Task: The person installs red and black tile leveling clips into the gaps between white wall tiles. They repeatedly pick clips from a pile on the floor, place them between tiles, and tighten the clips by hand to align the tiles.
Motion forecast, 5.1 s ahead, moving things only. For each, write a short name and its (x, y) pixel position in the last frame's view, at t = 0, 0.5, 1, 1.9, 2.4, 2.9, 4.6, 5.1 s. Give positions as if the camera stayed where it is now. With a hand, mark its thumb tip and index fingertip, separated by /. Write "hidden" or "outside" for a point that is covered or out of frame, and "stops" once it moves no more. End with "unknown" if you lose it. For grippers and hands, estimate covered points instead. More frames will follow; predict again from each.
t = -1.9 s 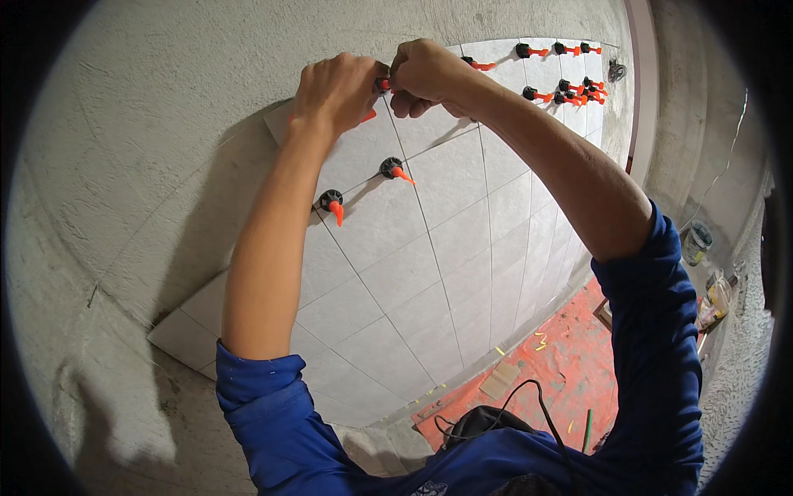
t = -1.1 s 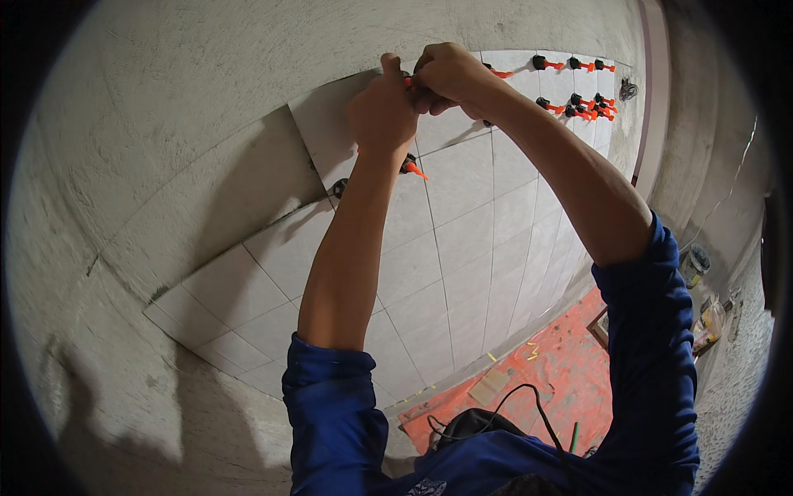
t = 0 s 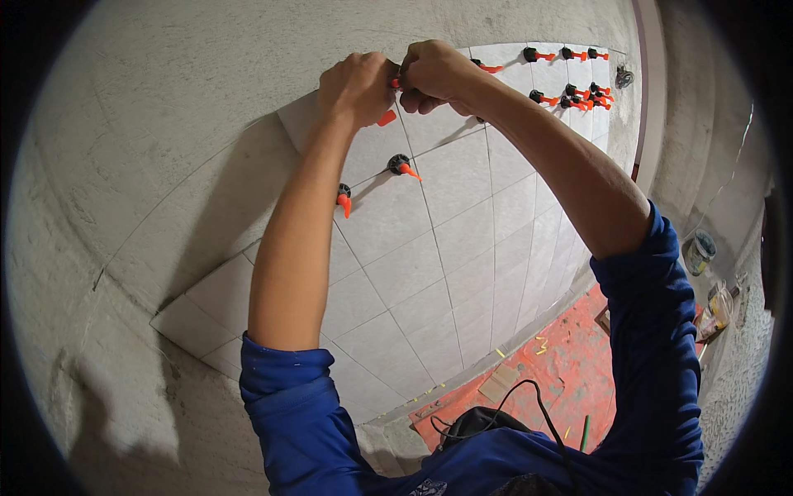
left hand: (383, 86)/(388, 83) (385, 83)/(385, 73) (410, 96)/(381, 95) (395, 94)/(382, 81) (395, 95)/(394, 82) (384, 82)/(391, 76) (399, 95)/(389, 93) (395, 92)/(390, 88)
right hand: (402, 80)/(402, 82) (401, 79)/(403, 78) (403, 85)/(411, 67) (405, 81)/(409, 76) (411, 80)/(412, 78) (414, 81)/(411, 86) (408, 87)/(410, 80) (407, 81)/(409, 72)

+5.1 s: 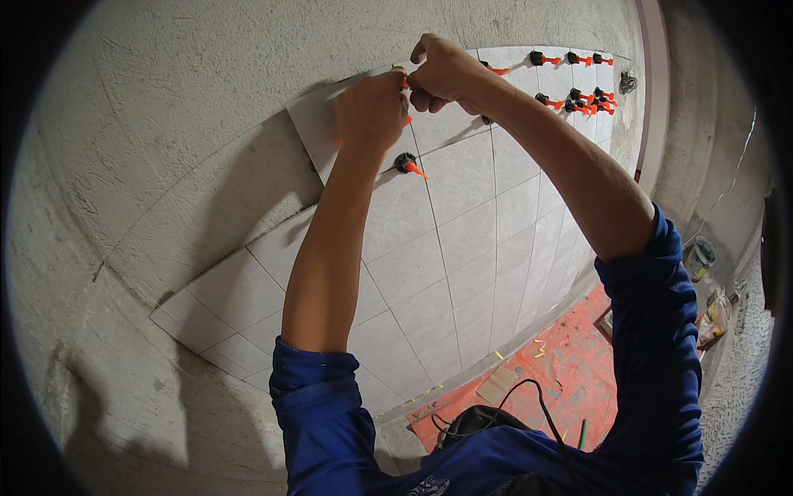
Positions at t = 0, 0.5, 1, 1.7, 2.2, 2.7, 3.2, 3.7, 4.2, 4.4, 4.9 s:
red and black tile leveling clip: hidden hidden (322, 156) (289, 182) (323, 255) (450, 361) (445, 373) (443, 379) (441, 382) stops
red and black tile leveling clip: (339, 141) (334, 139) hidden hidden hidden (432, 383) hidden hidden hidden hidden hidden
left hand: (403, 91)/(398, 87) (396, 93)/(398, 86) (316, 124)/(294, 99) (288, 146)/(277, 132) (306, 215)/(310, 202) (447, 355)/(451, 348) (448, 366)/(453, 361) (446, 368)/(452, 363) (440, 375)/(447, 370) (439, 379)/(448, 374) (445, 382)/(452, 379)
right hand: (415, 80)/(417, 72) (410, 78)/(415, 75) (507, 213)/(503, 197) (565, 360)/(565, 358) (503, 361)/(505, 361) (481, 349)/(480, 339) (416, 150)/(410, 140) (320, 78)/(323, 64) (307, 55)/(308, 48) (320, 76)/(320, 63) (352, 69)/(351, 60)

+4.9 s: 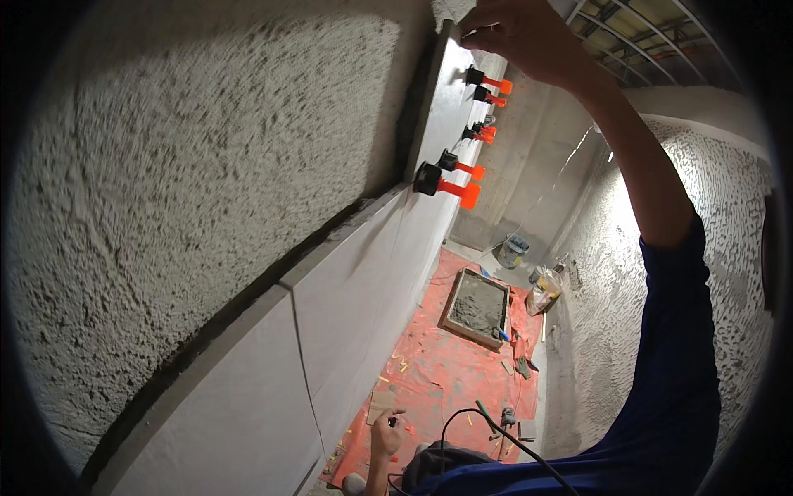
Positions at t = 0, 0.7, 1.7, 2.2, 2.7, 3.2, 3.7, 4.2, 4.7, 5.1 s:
red and black tile leveling clip: (401, 424) (400, 423) (525, 324) (515, 275) (501, 225) (499, 221) (500, 213) (492, 204) (468, 152) (459, 150)
red and black tile leveling clip: hidden hidden hidden (529, 314) (506, 278) (496, 267) (498, 265) (493, 255) (467, 276) (454, 281)
left hand: (401, 419)/(402, 413) (408, 422)/(405, 413) (531, 315)/(523, 314) (528, 268)/(507, 257) (510, 223)/(499, 221) (500, 221)/(493, 219) (495, 208)/(494, 211) (496, 199)/(493, 199) (479, 220)/(469, 219) (466, 229)/(460, 229)
right hand: (472, 38)/(466, 29) (523, 53)/(515, 43) (525, 326)/(523, 324) (525, 283)/(519, 283) (506, 237)/(501, 228) (515, 230)/(511, 228) (515, 227)/(518, 213) (498, 217)/(496, 205) (481, 162)/(478, 155) (472, 159)/(466, 152)

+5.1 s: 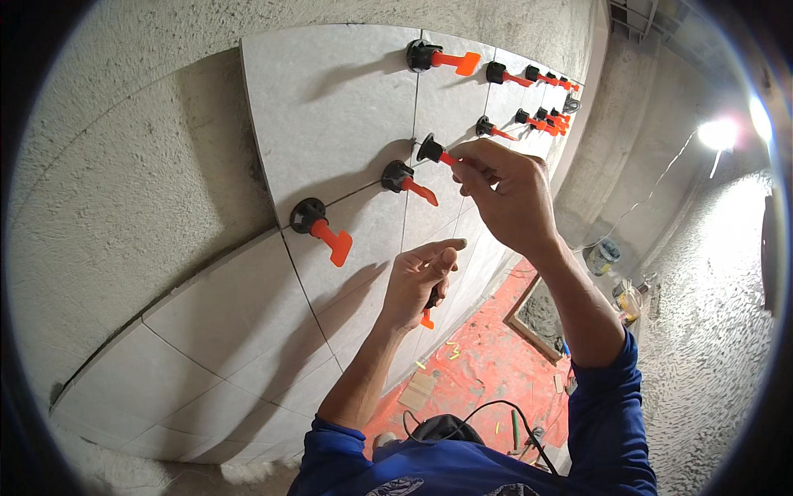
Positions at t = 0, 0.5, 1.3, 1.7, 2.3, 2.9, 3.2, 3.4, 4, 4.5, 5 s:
red and black tile leveling clip: (441, 155) (438, 157) (423, 144) (424, 145) (410, 141) stops
red and black tile leveling clip: (429, 309) (424, 311) hidden hidden hidden (306, 161) (298, 141) (300, 145) (305, 157) (309, 167) (303, 159)
left hand: (451, 253)/(462, 247) (447, 251)/(461, 247) (483, 290)/(486, 267) (425, 181)/(432, 154) (380, 152)/(391, 133) (402, 136)/(399, 132) (396, 124)/(400, 125) (399, 128)/(401, 125) (405, 121)/(410, 107) (403, 135)/(394, 133) (398, 141)/(398, 129)
right hand: (459, 167)/(454, 156) (462, 167)/(452, 162) (448, 150)/(443, 152) (438, 146)/(433, 148) (432, 146)/(425, 146) (432, 140)/(425, 144) stops

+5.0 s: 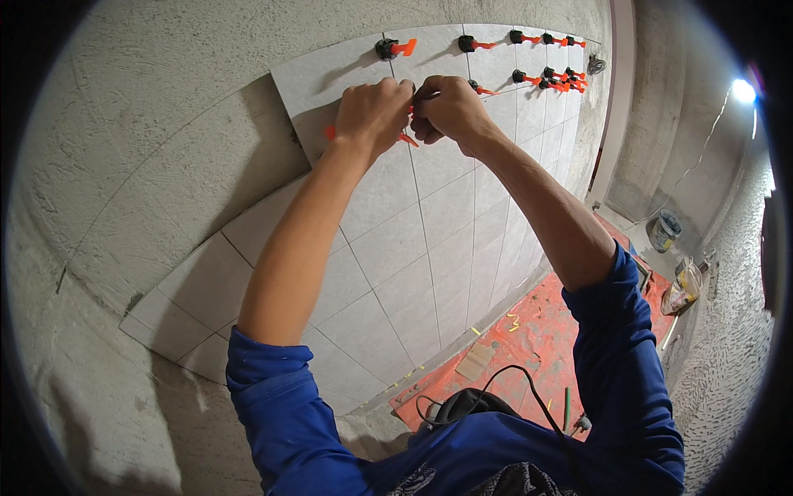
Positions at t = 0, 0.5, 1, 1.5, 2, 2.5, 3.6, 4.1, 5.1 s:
red and black tile leveling clip: (332, 131) (327, 118) (321, 127) (324, 122) (322, 111) hidden (338, 93) (317, 126) (330, 124)
left hand: (400, 110)/(395, 102) (393, 104)/(398, 99) (393, 101)/(391, 99) (390, 97)/(387, 101) (393, 97)/(389, 103) (389, 105)/(396, 95) (400, 105)/(403, 96) (390, 108)/(385, 102) (396, 103)/(392, 98)
right hand: (419, 104)/(416, 107) (418, 105)/(417, 109) (417, 106)/(427, 90) stops

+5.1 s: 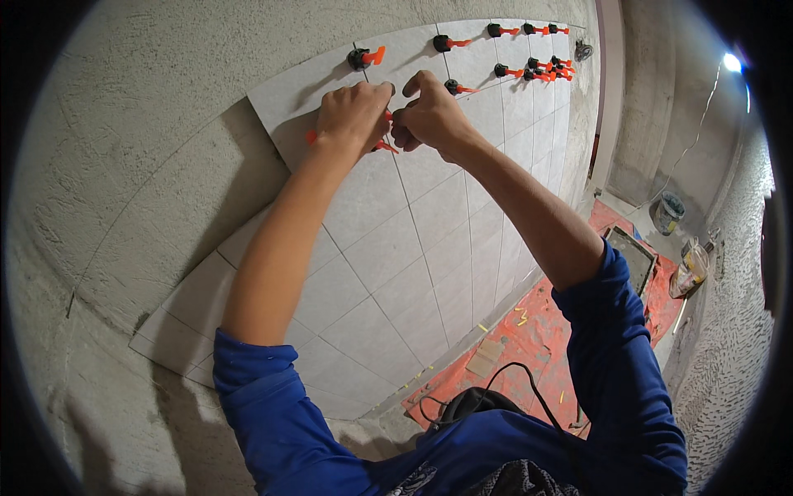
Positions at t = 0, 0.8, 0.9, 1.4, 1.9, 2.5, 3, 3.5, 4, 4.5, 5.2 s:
red and black tile leveling clip: (313, 136) (307, 129) (306, 123) (306, 113) (308, 113) hidden hidden hidden hidden hidden hidden
left hand: (376, 110)/(372, 106) (373, 116)/(372, 109) (372, 111)/(372, 104) (371, 107)/(374, 101) (371, 107)/(378, 103) (344, 98)/(354, 84) (388, 206)/(384, 158) (384, 187)/(363, 134) (375, 196)/(350, 145) (367, 209)/(349, 153) (535, 309)/(533, 306)
right hand: (398, 116)/(408, 96) (399, 119)/(407, 99) (395, 115)/(407, 95) (394, 113)/(406, 95) (395, 114)/(406, 94) (452, 135)/(452, 119) (560, 412)/(560, 412) (572, 432)/(573, 430) (562, 405)/(560, 403) (596, 307)/(594, 308) (569, 261)/(562, 259)

